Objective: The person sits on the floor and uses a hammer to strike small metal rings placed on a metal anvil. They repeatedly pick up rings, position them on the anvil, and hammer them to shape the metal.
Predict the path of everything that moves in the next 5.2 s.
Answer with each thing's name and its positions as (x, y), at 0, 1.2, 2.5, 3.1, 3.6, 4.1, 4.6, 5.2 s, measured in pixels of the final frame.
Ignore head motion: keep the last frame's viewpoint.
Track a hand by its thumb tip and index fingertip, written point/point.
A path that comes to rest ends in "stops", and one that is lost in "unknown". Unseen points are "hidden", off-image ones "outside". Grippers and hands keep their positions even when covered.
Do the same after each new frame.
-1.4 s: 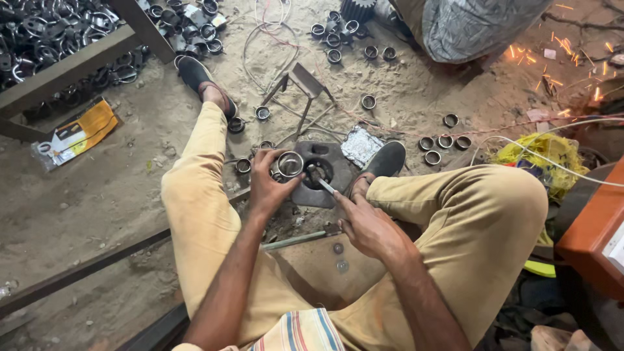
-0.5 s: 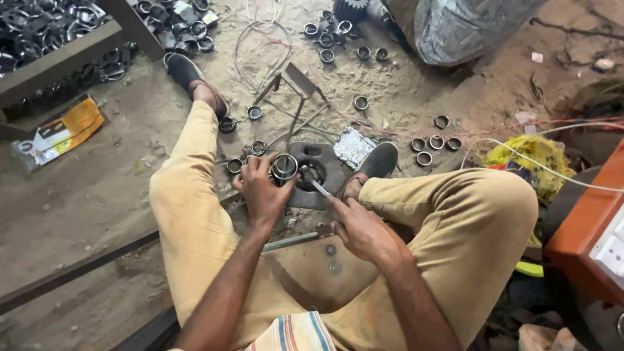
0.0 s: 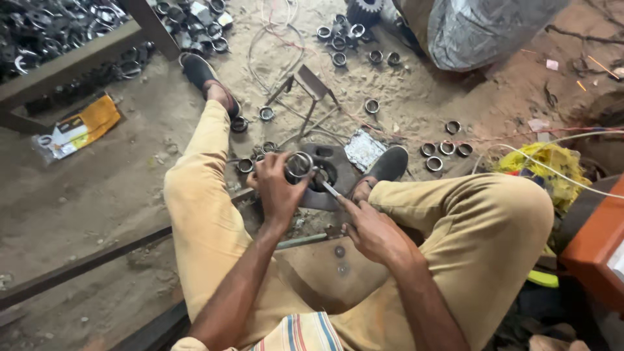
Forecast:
metal ring with pin and small loop: (298, 165) (304, 164) (304, 169) (396, 245) (351, 222) (329, 178) (334, 171) (337, 175)
left hand: (314, 174)/(292, 154) (318, 176)/(297, 151) (320, 184)/(310, 152) (367, 268)/(420, 219) (321, 238)/(377, 187) (293, 178)/(352, 161) (299, 169)/(358, 161) (304, 166)/(362, 169)
right hand: (347, 227)/(341, 195) (362, 222)/(340, 192) (370, 175)/(372, 155) (403, 166)/(356, 164) (430, 170)/(389, 153) (343, 211)/(356, 166) (357, 189)/(354, 178) (354, 200)/(380, 171)

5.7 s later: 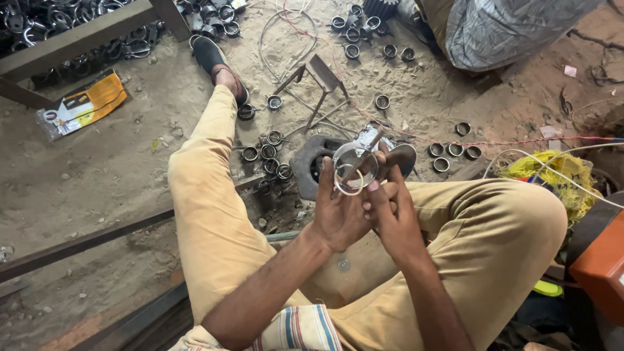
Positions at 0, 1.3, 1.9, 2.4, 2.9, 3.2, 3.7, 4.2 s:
metal ring with pin and small loop: (355, 166) (372, 181) (380, 183) (407, 192) (402, 201) stops
left hand: (322, 155)/(384, 159) (345, 171)/(396, 179) (394, 207)/(389, 162) (249, 184)/(245, 137) (156, 224)/(206, 192) (168, 225)/(208, 188) (237, 171)/(217, 192) (213, 170)/(253, 176)
right hand: (376, 186)/(386, 159) (391, 185)/(377, 190) (429, 177)/(394, 154) (444, 171)/(404, 162) (432, 174)/(392, 172) (434, 172)/(394, 170) (431, 176)/(401, 165) (434, 172)/(404, 156)

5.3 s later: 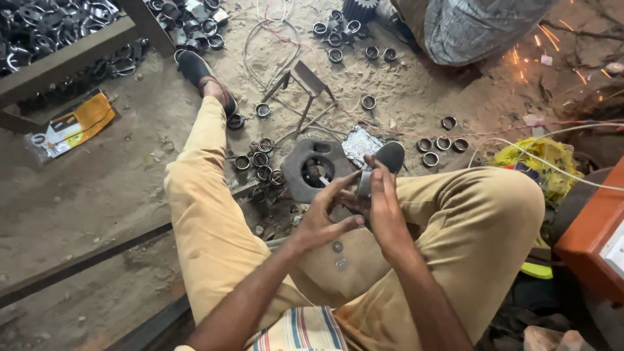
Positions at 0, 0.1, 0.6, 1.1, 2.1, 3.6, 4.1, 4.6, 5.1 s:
metal ring with pin and small loop: (365, 185) (361, 187) (290, 164) (272, 164) (289, 164) (295, 163) (290, 168) (293, 163) (301, 166)
ball-peen hammer: (326, 183) (326, 183) (331, 191) (328, 182) (340, 167) (323, 166) (322, 170) (327, 166) (328, 168)
left hand: (365, 223)/(359, 172) (359, 220)/(352, 171) (307, 176)/(289, 150) (289, 162)/(265, 141) (292, 159)/(288, 148) (308, 165)/(288, 149) (303, 167)/(286, 147) (306, 171)/(282, 144) (320, 175)/(296, 146)
right hand: (382, 172)/(367, 158) (379, 174)/(362, 162) (330, 201)/(340, 188) (352, 208)/(337, 182) (358, 198)/(346, 167) (347, 200)/(335, 171) (348, 208)/(332, 173) (347, 202)/(334, 170) (350, 205)/(338, 174)

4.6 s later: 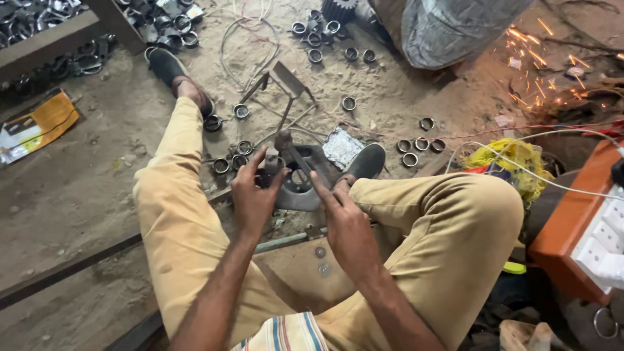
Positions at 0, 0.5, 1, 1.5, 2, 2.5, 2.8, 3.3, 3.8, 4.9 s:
ball-peen hammer: (305, 170) (307, 172) (310, 171) (322, 162) (341, 159) (338, 164) (314, 172) (314, 166) (315, 166) (330, 160)
left hand: (285, 173)/(260, 146) (299, 177)/(275, 148) (300, 171)/(273, 145) (299, 170)/(273, 144) (240, 158)/(273, 145) (263, 163)/(267, 145) (293, 175)/(271, 150) (293, 175)/(272, 149) (293, 179)/(272, 152) (298, 184)/(276, 151)
right hand: (327, 206)/(313, 173) (330, 209)/(317, 177) (334, 210)/(320, 174) (337, 205)/(330, 173) (350, 199)/(349, 166) (345, 199)/(347, 169) (334, 204)/(320, 173) (332, 203)/(324, 172) (331, 205)/(319, 174) (340, 196)/(338, 164)

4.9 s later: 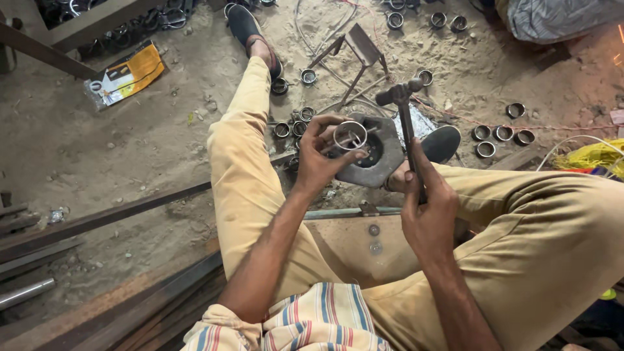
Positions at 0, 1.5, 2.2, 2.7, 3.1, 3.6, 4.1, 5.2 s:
metal ring with pin and small loop: (349, 137) (338, 130) (309, 124) (316, 113) (312, 114) (339, 125) stops
ball-peen hammer: (408, 134) (375, 140) (395, 137) (395, 138) (392, 137) (386, 131) (381, 138) (377, 140)
left hand: (364, 156)/(345, 117) (355, 142)/(336, 110) (295, 116)/(305, 112) (302, 121)/(321, 107) (323, 117)/(307, 107) (354, 138)/(336, 107) (355, 141)/(339, 108) (356, 143)/(340, 109)
right hand: (411, 175)/(416, 139) (388, 181)/(383, 147) (402, 175)/(403, 140) (402, 178)/(401, 143) (400, 178)/(400, 144) (400, 181)/(396, 143) (395, 181)/(390, 142) (392, 179)/(386, 141)

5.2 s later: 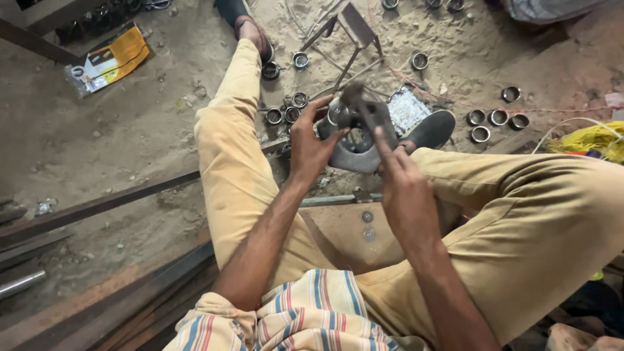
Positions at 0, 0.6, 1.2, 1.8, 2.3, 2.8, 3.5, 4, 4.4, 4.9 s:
metal ring with pin and small loop: (336, 113) (335, 114) (335, 113) (309, 131) (313, 137) (330, 126) (308, 108) (296, 106) stops
ball-peen hammer: (371, 127) (384, 113) (375, 127) (413, 118) (404, 123) (407, 115) (388, 122) (360, 138) (377, 121) (364, 136)
left hand: (350, 131)/(333, 95) (345, 132)/(332, 96) (349, 132)/(331, 93) (276, 118)/(335, 120) (287, 126)/(341, 123) (344, 138)/(330, 111) (298, 100)/(311, 111) (284, 96)/(298, 107) stops
right hand: (386, 167)/(380, 127) (394, 164)/(397, 125) (392, 170)/(384, 134) (409, 159)/(421, 122) (403, 161)/(413, 126) (406, 158)/(418, 123) (399, 161)/(394, 123) (378, 170)/(362, 139) (388, 165)/(383, 129) (380, 169)/(366, 139)

